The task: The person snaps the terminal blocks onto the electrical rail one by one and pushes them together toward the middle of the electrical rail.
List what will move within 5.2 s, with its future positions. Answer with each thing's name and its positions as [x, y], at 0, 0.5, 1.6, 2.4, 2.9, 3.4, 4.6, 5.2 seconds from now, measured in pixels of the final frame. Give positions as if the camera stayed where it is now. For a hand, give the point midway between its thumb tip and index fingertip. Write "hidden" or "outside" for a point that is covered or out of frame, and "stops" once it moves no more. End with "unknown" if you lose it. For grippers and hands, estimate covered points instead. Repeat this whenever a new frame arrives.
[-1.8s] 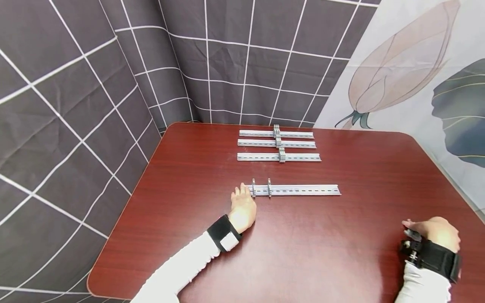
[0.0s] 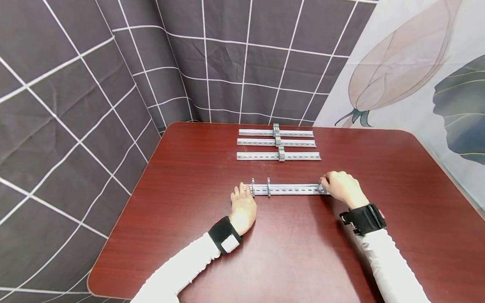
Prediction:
gray terminal block: [322, 187] [320, 188] [319, 183] [311, 184] [296, 183] [289, 184] hidden hidden
gray terminal block: [268, 187] [268, 187] [268, 187] [268, 187] [268, 187] [268, 187] [278, 184] [287, 183]
right hand: [329, 182] [329, 186] [329, 188] [320, 189] [304, 190] [294, 189] [285, 191] [295, 191]

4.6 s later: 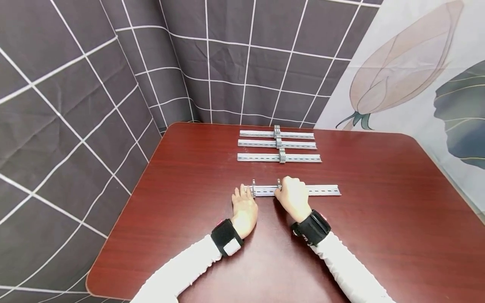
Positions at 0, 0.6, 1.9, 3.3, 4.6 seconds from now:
gray terminal block: [279, 185] [288, 185] [293, 189] hidden hidden
gray terminal block: [254, 188] [254, 188] [255, 186] [289, 184] hidden
right hand: [286, 193] [296, 193] [257, 193] [298, 192] unknown

